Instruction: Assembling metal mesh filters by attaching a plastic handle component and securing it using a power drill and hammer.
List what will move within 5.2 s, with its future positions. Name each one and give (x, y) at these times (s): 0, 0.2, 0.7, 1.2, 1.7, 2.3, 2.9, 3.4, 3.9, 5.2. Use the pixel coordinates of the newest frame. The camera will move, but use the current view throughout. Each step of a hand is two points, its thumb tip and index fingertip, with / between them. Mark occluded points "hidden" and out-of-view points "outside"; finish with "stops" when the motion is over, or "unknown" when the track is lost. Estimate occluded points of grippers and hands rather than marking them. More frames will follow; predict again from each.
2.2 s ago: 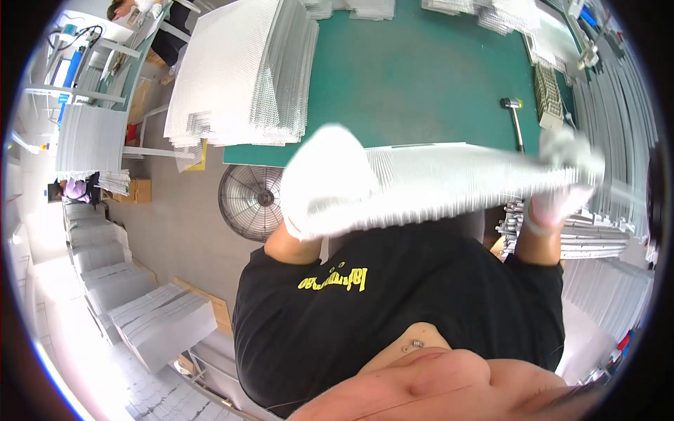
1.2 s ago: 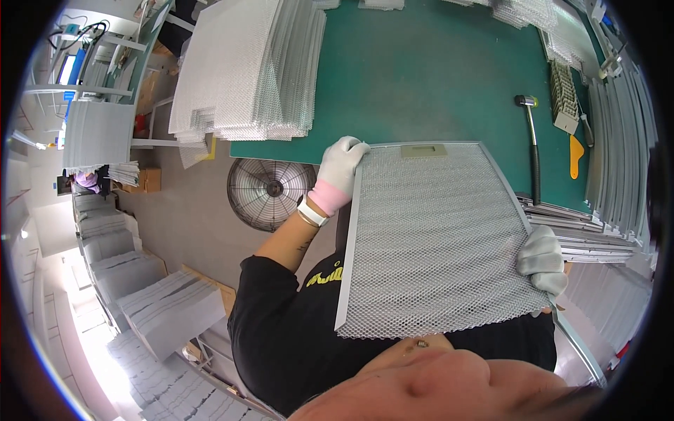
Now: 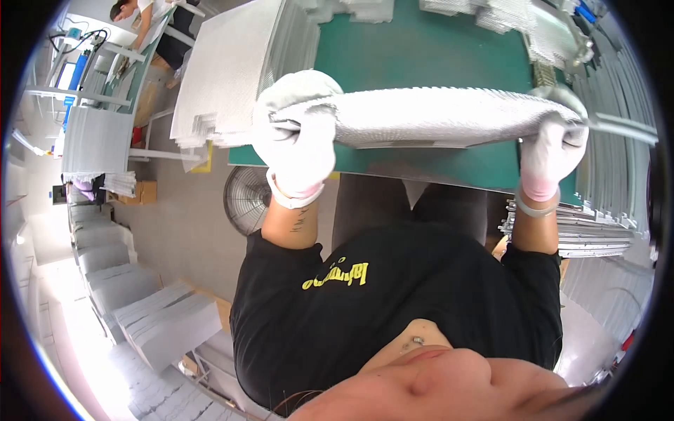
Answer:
framed metal mesh filter: (427, 118) (426, 103) (424, 106) (418, 119) (399, 113) (398, 107) (393, 109) (386, 133) (374, 143) (418, 98)
left hand: (322, 107)/(311, 88) (311, 80)/(305, 69) (325, 73)/(316, 57) (350, 78)/(336, 62) (341, 64)/(279, 47) (313, 60)/(287, 42) (328, 62)/(305, 41) (317, 68)/(293, 49) (323, 76)/(300, 62) (314, 69)/(296, 42)
right hand: (549, 107)/(557, 82) (524, 85)/(599, 50) (551, 97)/(528, 32) (503, 94)/(472, 69) (472, 79)/(407, 47) (468, 71)/(406, 35) (450, 65)/(406, 36) (329, 78)/(334, 55) (338, 81)/(340, 62) (575, 100)/(591, 75)

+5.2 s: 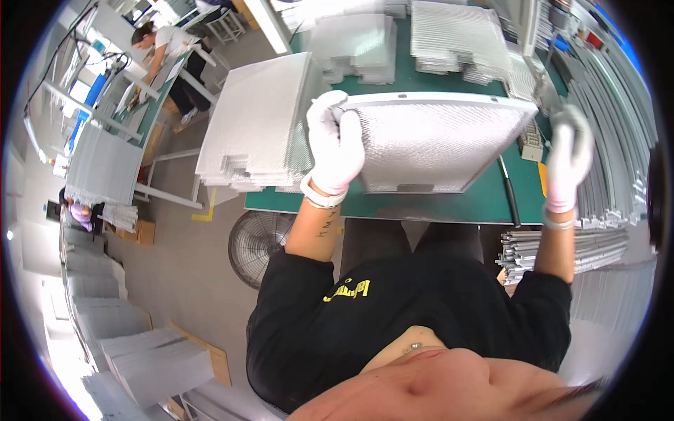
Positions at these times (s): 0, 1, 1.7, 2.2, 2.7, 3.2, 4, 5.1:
framed metal mesh filter: (427, 142) (436, 128) (429, 118) (436, 105) (437, 100) (436, 99) (439, 108) (446, 109)
hammer with black handle: (505, 179) (551, 158) (511, 185) stops
power drill with grey screw feeder: (537, 26) (537, 26) (537, 26) (554, 42) (571, 62) (549, 73) (547, 78) (542, 95)
left hand: (346, 118)/(337, 95) (509, 136)/(512, 94) (512, 143)/(498, 141) (517, 131)/(504, 135) (514, 134)/(517, 121) (507, 137)/(512, 123) (504, 149)/(509, 133) (502, 142)/(506, 128)
right hand: (547, 128)/(558, 103) (570, 191)/(569, 152) (552, 91)/(565, 67) unknown

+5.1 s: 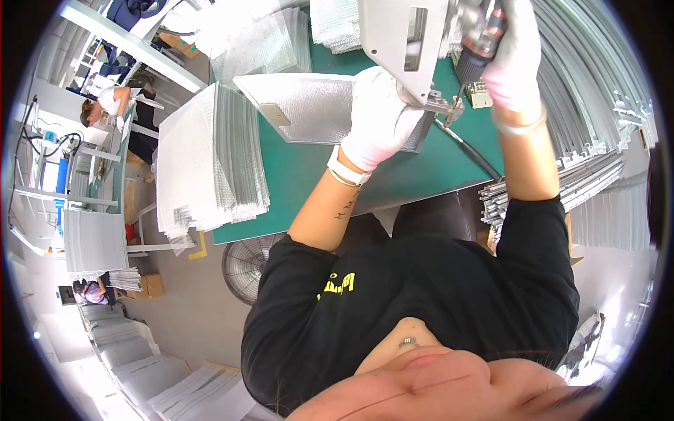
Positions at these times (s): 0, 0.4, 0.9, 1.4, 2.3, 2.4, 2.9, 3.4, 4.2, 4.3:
framed metal mesh filter: (321, 108) (320, 109) (325, 109) (322, 113) (362, 130) stops
power drill with grey screw feeder: (442, 37) (435, 43) (442, 40) (448, 32) (430, 52) (445, 50) (450, 38) (454, 43) (425, 50) (420, 47)
left hand: (425, 107)/(424, 89) (408, 101)/(420, 86) (416, 109)/(422, 92) (425, 115)/(427, 98) (395, 16)/outside (421, 11)/outside outside outside outside unknown

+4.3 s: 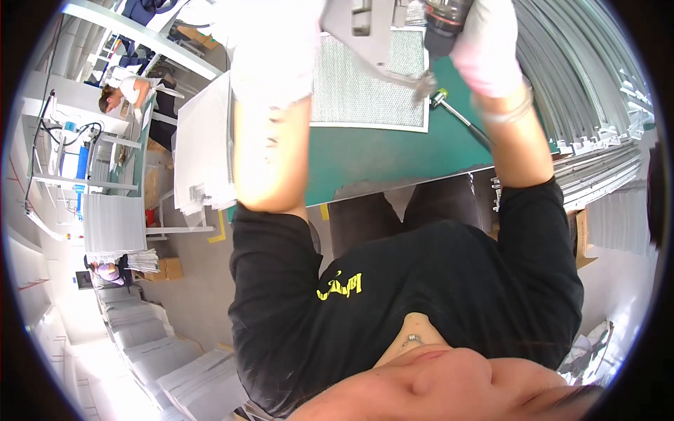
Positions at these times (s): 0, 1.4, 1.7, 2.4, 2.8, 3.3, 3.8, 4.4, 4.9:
framed metal mesh filter: (348, 86) (337, 66) (349, 78) (320, 102) (312, 113) (314, 111) (315, 108) hidden hidden
power drill with grey screw feeder: (405, 23) (461, 14) outside outside outside outside (359, 5) (316, 49) (367, 62)

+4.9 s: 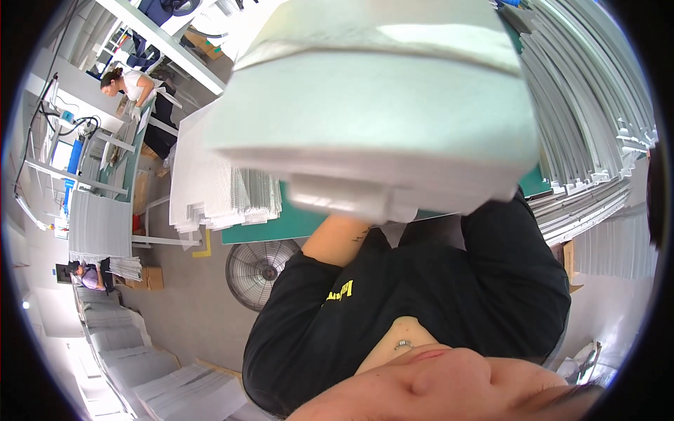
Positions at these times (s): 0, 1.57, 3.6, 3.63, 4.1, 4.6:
framed metal mesh filter: hidden (443, 239) (392, 212) (387, 212) (405, 201) (405, 205)
hammer with black handle: (465, 164) (465, 164) (465, 164) (465, 164) (472, 142) (383, 145)
power drill with grey screw feeder: (384, 105) (437, 90) (502, 29) stops
left hand: (433, 147)/(421, 139) (421, 225)/(408, 215) (344, 180)/(325, 157) (341, 193)/(323, 172) (363, 255)/(366, 249) (363, 256)/(370, 254)

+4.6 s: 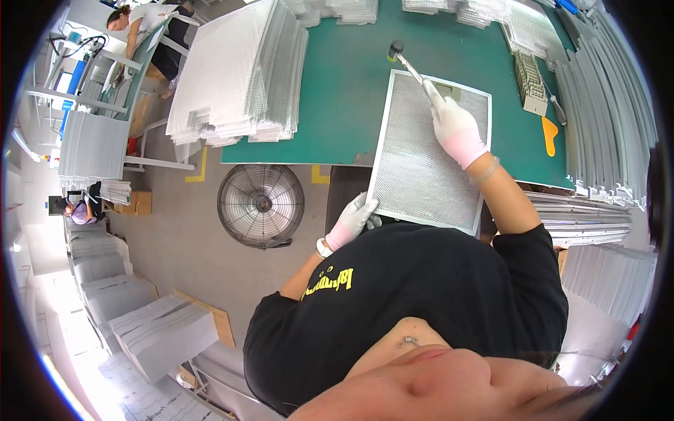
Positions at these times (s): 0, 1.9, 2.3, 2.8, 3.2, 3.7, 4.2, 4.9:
hammer with black handle: (424, 86) (503, 102) stops
bunch of notched mesh sheets: (221, 68) (221, 68) (221, 68) (216, 68) (228, 69) (228, 69) (228, 69) (242, 54)
left hand: (376, 198)/(382, 198) (239, 112)/(218, 100) (231, 114)/(213, 103) (245, 138)/(236, 112) (185, 89)/(175, 88) (186, 87)/(173, 80) (179, 78)/(178, 76) (184, 104)/(149, 79)
right hand: (438, 110)/(428, 83) (621, 140)/(625, 128) (471, 140)/(465, 124) (243, 71)/(248, 71) (258, 100)/(250, 75) (259, 101)/(252, 73) (248, 99)/(247, 67) (332, 92)/(325, 36)

